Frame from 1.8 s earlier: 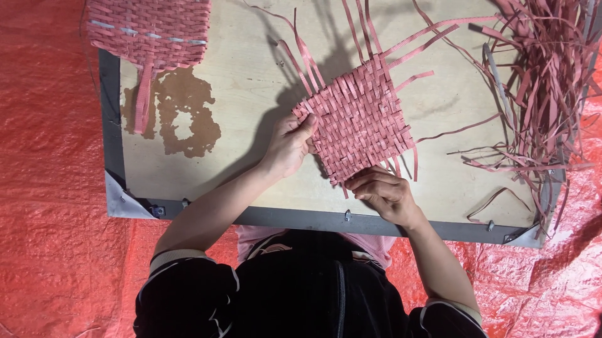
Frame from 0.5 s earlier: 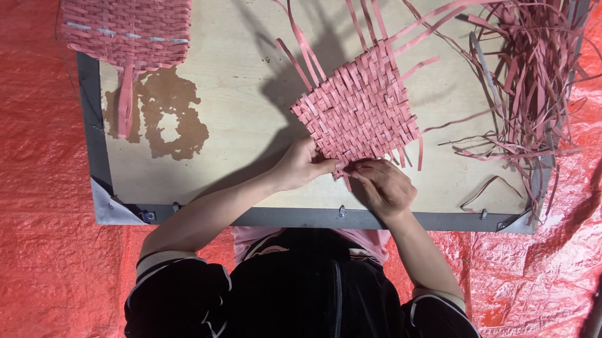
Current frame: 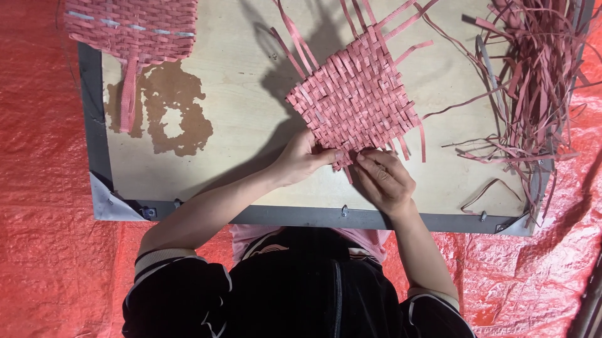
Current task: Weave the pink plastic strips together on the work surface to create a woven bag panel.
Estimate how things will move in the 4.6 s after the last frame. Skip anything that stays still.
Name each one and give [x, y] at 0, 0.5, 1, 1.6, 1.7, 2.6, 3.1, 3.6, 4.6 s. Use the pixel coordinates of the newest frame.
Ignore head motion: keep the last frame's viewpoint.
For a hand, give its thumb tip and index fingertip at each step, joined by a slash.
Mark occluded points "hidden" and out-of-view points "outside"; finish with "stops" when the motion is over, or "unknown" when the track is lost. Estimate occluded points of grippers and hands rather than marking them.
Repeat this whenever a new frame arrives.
left hand: [344, 151]/[345, 139] [349, 153]/[352, 140] [351, 149]/[351, 144] [334, 153]/[336, 143] [332, 151]/[333, 142] [353, 142]/[345, 151] [344, 142]/[338, 154] [352, 139]/[353, 142] [343, 152]/[334, 161]
right hand: [354, 163]/[356, 161] [357, 164]/[344, 160] [358, 160]/[347, 155] [359, 167]/[363, 170] [360, 166]/[368, 171] [352, 156]/[347, 157] [358, 160]/[342, 152] [360, 169]/[346, 157] [360, 168]/[348, 164]

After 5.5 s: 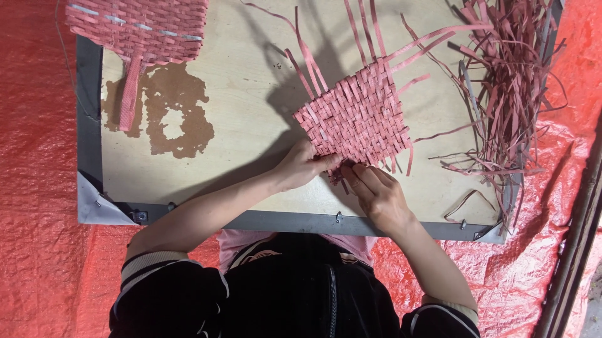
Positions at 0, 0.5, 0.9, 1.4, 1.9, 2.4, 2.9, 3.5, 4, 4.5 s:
pink woven panel with loose strip ends: [356, 118] [354, 115] [353, 110] [338, 98] [336, 101] [334, 93] [325, 92] [358, 86] [359, 91] [344, 101]
left hand: [336, 159]/[307, 175] [338, 154]/[336, 160] [339, 144]/[320, 163] [342, 136]/[341, 143] [339, 146]/[342, 132] [338, 139]/[339, 144] [335, 140]/[333, 119] [318, 135]/[313, 113] [298, 110]/[295, 110] [306, 108]/[294, 119]
right hand: [358, 180]/[345, 174] [353, 155]/[352, 155] [351, 165]/[364, 163] [350, 160]/[343, 176] [353, 155]/[359, 155] [351, 155]/[349, 144] [339, 142]/[348, 153] [367, 140]/[370, 139] [364, 143]/[368, 142] [353, 147]/[358, 145]

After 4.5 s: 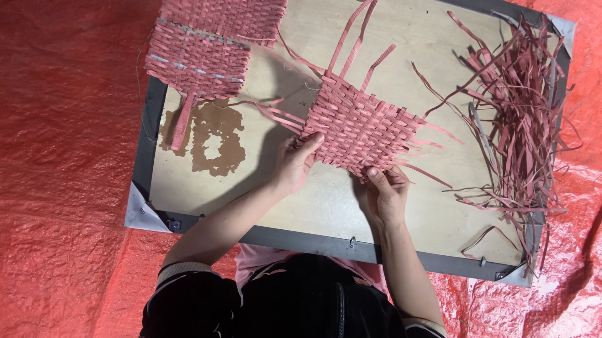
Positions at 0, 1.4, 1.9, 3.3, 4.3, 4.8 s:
pink woven panel with loose strip ends: [360, 127] [359, 129] [358, 126] [359, 114] [368, 107] [364, 105]
left hand: [327, 131]/[315, 140] [323, 144]/[317, 132] [323, 143]/[314, 128] [329, 138]/[320, 129] [326, 128]/[315, 104] [318, 131]/[311, 113]
right hand: [368, 167]/[373, 167] [369, 170]/[372, 169] [368, 170]/[372, 168] [372, 166]/[371, 165] [328, 137]/[321, 120] [325, 146]/[316, 110]

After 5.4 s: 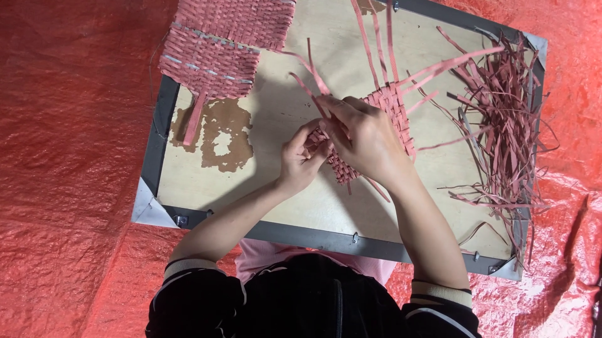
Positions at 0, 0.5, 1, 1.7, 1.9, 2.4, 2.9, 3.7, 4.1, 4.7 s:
pink woven panel with loose strip ends: [365, 130] [362, 155] [359, 173] [359, 168] [357, 148] [350, 150] [344, 156] [334, 156] stops
left hand: [329, 144]/[325, 121] [334, 145]/[332, 123] [341, 147]/[339, 129] [315, 109]/[324, 108] [302, 102]/[310, 95] [361, 181]/[364, 157] [358, 185]/[358, 167] [348, 186]/[363, 166] stops
right hand: [327, 121]/[318, 100] [337, 142]/[340, 140] [349, 132]/[338, 124] [370, 124]/[374, 132] [393, 107]/[397, 122] [396, 150]/[391, 143] [397, 157]/[389, 150] [369, 145]/[360, 148] [388, 144]/[381, 147] [371, 153]/[375, 157]

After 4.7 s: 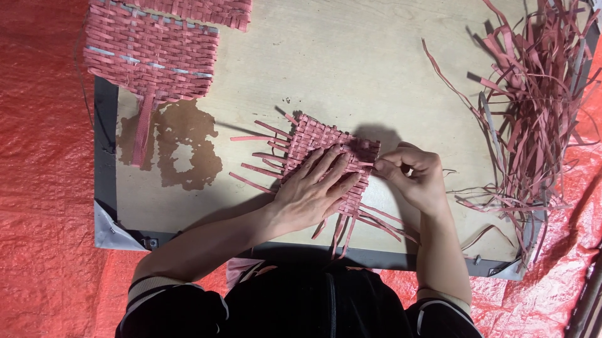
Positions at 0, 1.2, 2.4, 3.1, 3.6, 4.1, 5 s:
left hand: [342, 201]/[360, 175] [343, 200]/[358, 175] [345, 201]/[359, 176] [346, 202]/[356, 176] [345, 202]/[357, 176] [345, 200]/[356, 175] [346, 201]/[349, 167]
right hand: [371, 164]/[377, 168] [362, 157]/[369, 162] [355, 157]/[363, 161] [362, 167]/[362, 162] [364, 165]/[366, 161] [370, 159]/[366, 160] [368, 159]/[368, 158]

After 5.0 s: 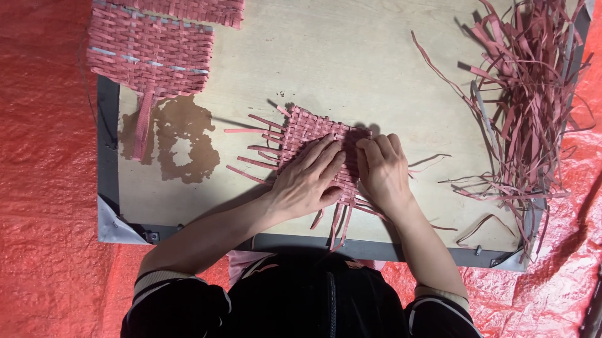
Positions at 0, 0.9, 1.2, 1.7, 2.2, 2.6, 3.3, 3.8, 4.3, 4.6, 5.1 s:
left hand: [340, 191]/[343, 157] [330, 145]/[336, 128] [326, 145]/[335, 131] [328, 142]/[339, 128] [329, 143]/[341, 131] [332, 139]/[340, 128] [330, 141]/[336, 127] [331, 139]/[336, 128] [323, 144]/[334, 130] [325, 141]/[336, 129] [327, 142]/[336, 128]
right hand: [360, 149]/[361, 148] [350, 145]/[353, 145] [350, 146]/[352, 147] [349, 143]/[352, 145] [349, 145]/[354, 147] [348, 141]/[351, 143] [349, 143]/[354, 145] [354, 147]/[357, 150] [357, 150]/[355, 150] [354, 153]/[348, 152] [350, 147]/[350, 149]

